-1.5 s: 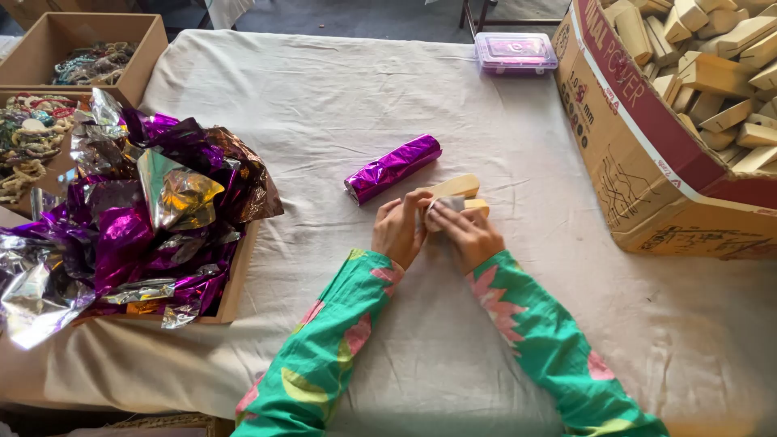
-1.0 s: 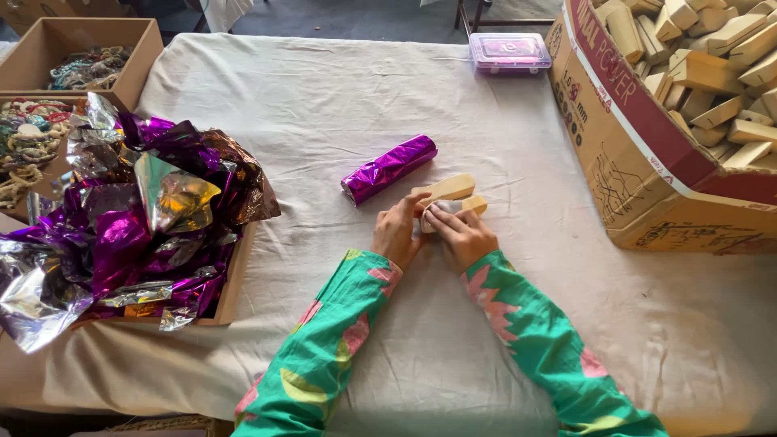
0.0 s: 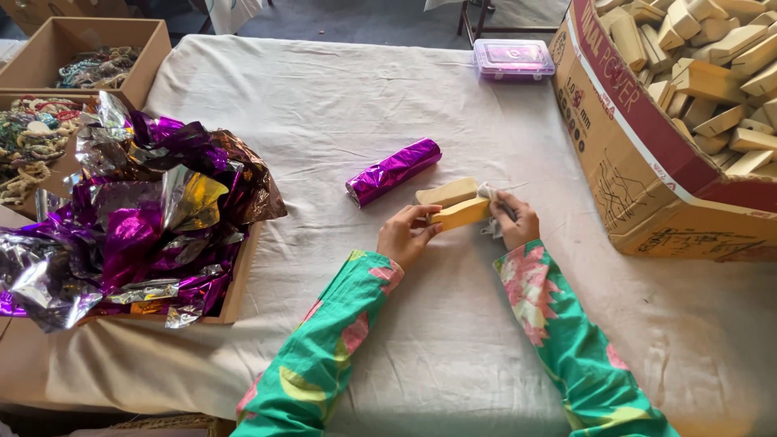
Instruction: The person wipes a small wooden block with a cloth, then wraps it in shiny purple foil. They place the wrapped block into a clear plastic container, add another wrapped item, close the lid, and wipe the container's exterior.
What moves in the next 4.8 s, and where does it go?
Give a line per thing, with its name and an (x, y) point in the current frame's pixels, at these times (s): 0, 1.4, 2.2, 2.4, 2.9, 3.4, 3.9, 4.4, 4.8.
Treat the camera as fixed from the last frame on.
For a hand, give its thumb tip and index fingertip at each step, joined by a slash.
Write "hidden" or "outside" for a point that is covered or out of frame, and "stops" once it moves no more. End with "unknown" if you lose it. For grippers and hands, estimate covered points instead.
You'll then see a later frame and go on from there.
small wooden block: (460, 214) (473, 211) (468, 216) (504, 184) (507, 192) (508, 200) stops
small wooden block: (447, 192) (447, 192) (447, 192) (452, 193) (448, 202) (450, 209) (448, 208) (444, 229) (452, 221)
small white cloth: (494, 209) (485, 238) (488, 235) (519, 210) (523, 182) (464, 228) (464, 213) (464, 223) (477, 209)
left hand: (441, 226)/(439, 208) (448, 217)/(426, 179) (446, 219)/(435, 201) (441, 225)/(432, 189) (444, 238)/(431, 229) (452, 245)/(436, 207) (446, 240)/(433, 213) (439, 246)/(438, 208) (436, 237)/(426, 203)
right hand: (494, 204)/(496, 192) (496, 198)/(483, 210) (499, 199)/(484, 207) (522, 186)/(519, 188) (506, 196)/(515, 180) (465, 236)/(450, 220) (468, 221)/(455, 206) (461, 229)/(452, 216) (480, 229)/(469, 207)

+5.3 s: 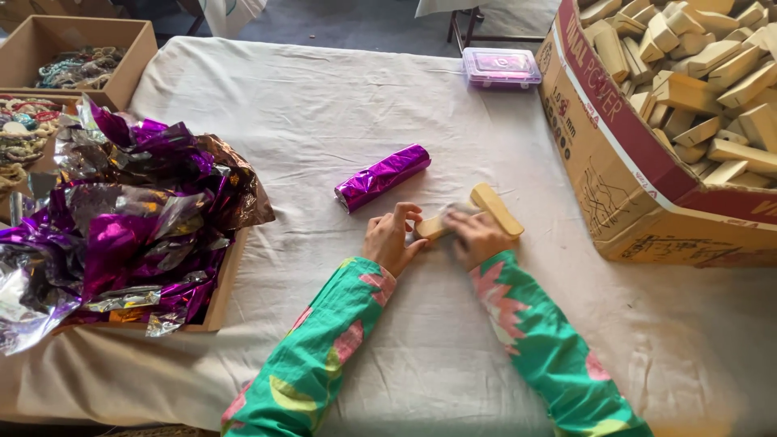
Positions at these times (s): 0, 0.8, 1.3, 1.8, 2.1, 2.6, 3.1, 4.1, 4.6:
small wooden block: (435, 226) (440, 224) (440, 223) (438, 226) (434, 224) (441, 222) (440, 221) (434, 225) (449, 215)
small white cloth: (456, 216) (471, 208) (468, 206) (460, 211) (455, 209) (473, 201) (471, 201) (457, 210) (432, 220)
right hand: (462, 238)/(448, 215) (473, 231)/(455, 211) (477, 223)/(455, 205) (474, 229)/(454, 208) (462, 228)/(441, 210) (478, 222)/(459, 201) (475, 219)/(458, 201) (467, 228)/(450, 209) (449, 235)/(429, 219)

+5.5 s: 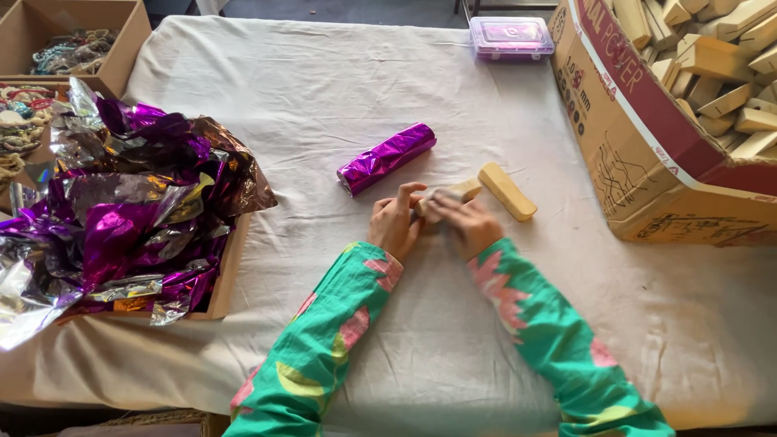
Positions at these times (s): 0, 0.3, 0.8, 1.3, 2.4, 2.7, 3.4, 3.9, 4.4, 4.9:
small white cloth: (437, 203) (469, 184) (476, 177) (468, 192) (440, 197) (480, 182) (439, 201) (447, 194) (446, 195) (479, 175)
right hand: (456, 218)/(435, 200) (475, 204)/(455, 183) (481, 201)/(462, 180) (485, 208)/(462, 182) (447, 222)/(426, 200) (488, 196)/(473, 175) (452, 215)/(433, 196) (460, 214)/(441, 194) (464, 214)/(443, 194) (481, 202)/(463, 177)

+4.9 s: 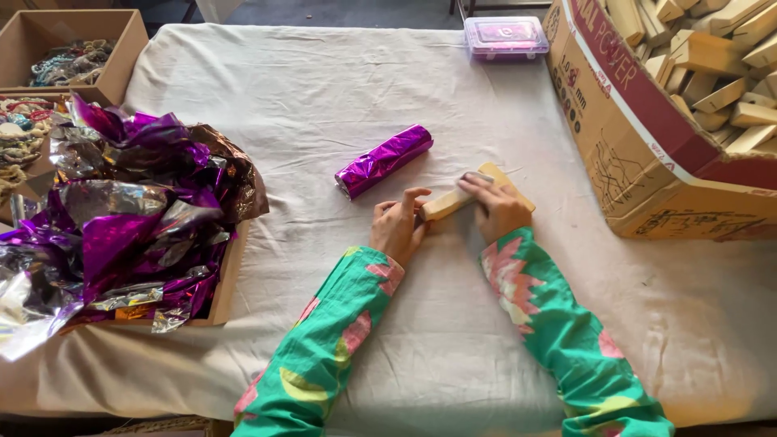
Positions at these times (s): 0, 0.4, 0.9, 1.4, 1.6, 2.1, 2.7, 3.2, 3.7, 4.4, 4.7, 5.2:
small wooden block: (447, 203) (444, 208) (446, 205) (451, 203) (465, 193) (449, 203) (462, 198) (451, 201) (444, 201) stops
small white cloth: (474, 181) (462, 192) (466, 188) (479, 182) (444, 199) (454, 201) (436, 205) (442, 199) (451, 195) (446, 203) (467, 190) (472, 183)
left hand: (429, 222)/(427, 191) (428, 224)/(426, 192) (431, 224)/(429, 197) (437, 217)/(429, 204) (435, 216)/(424, 207) (426, 224)/(425, 195) (434, 220)/(419, 186) (429, 224)/(419, 187) (428, 225)/(418, 187) (433, 226)/(422, 187) (434, 225)/(423, 189) (431, 225)/(421, 200)
right hand: (476, 207)/(457, 183) (469, 216)/(449, 191) (472, 214)/(451, 192) (483, 205)/(463, 183) (455, 221)/(435, 202) (465, 219)/(447, 198) (450, 223)/(428, 206) (454, 220)/(429, 202) (457, 215)/(439, 199) (459, 216)/(440, 199) (476, 209)/(455, 189) (474, 202)/(458, 182)

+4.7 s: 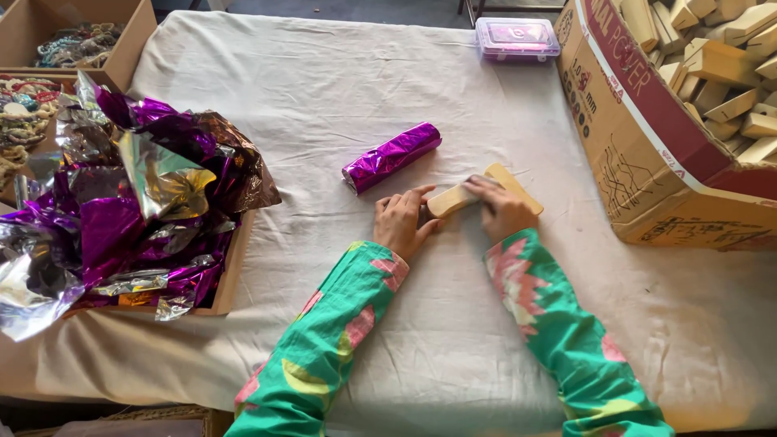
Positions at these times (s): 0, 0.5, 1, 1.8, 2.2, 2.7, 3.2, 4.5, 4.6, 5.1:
small wooden block: (453, 200) (452, 199) (448, 199) (454, 196) (454, 199) (447, 204) (464, 198) (469, 197) (467, 195) (457, 198)
small white cloth: (476, 187) (482, 181) (476, 184) (487, 184) (448, 197) (464, 191) (442, 199) (444, 197) (443, 194) (594, 168)
left hand: (442, 222)/(431, 185) (438, 221)/(429, 196) (439, 222)/(426, 198) (440, 215)/(429, 191) (429, 215)/(424, 186) (426, 219)/(425, 184) (423, 217)/(423, 177) (429, 215)/(427, 177) (430, 218)/(427, 177) (427, 209)/(425, 179)
right hand: (484, 207)/(464, 185) (482, 200)/(468, 179) (482, 204)/(464, 178) (490, 207)/(473, 181) (464, 214)/(443, 196) (469, 213)/(450, 190) (451, 222)/(438, 196) (455, 219)/(433, 196) (451, 220)/(426, 199) (555, 186)/(560, 169)

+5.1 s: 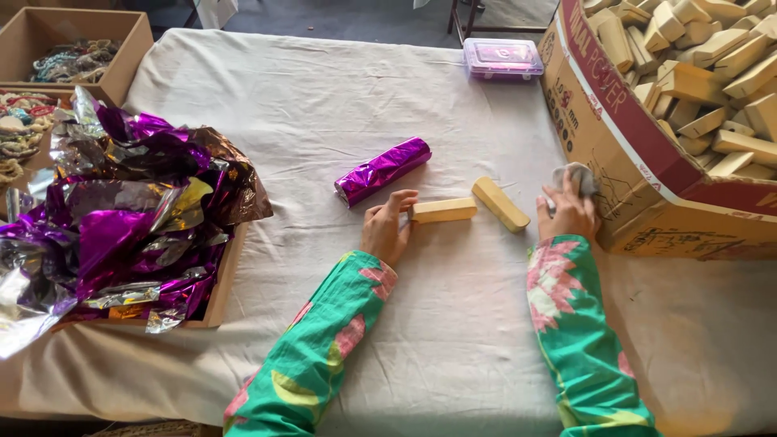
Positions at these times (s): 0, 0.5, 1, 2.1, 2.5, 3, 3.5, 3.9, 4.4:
small wooden block: (500, 204) (510, 197) (504, 195) (462, 199) (457, 204) (486, 200) (455, 210) stops
small wooden block: (444, 210) (445, 210) (446, 205) (470, 210) (462, 218) (446, 230) (449, 224) stops
left hand: (415, 220)/(414, 192) (420, 217)/(412, 198) (429, 222)/(416, 200) (464, 240)/(443, 197) (443, 224)/(435, 215) (437, 240)/(429, 217) (435, 234)/(425, 190) (434, 234)/(422, 196) (428, 232)/(417, 188)
right hand: (539, 198)/(543, 182) (502, 211)/(514, 185) (525, 186)/(509, 184) (457, 222)/(474, 193) (461, 219)/(478, 192) (490, 209)/(501, 190) (475, 213)/(476, 202) (466, 243)/(470, 200) (468, 237)/(477, 194)

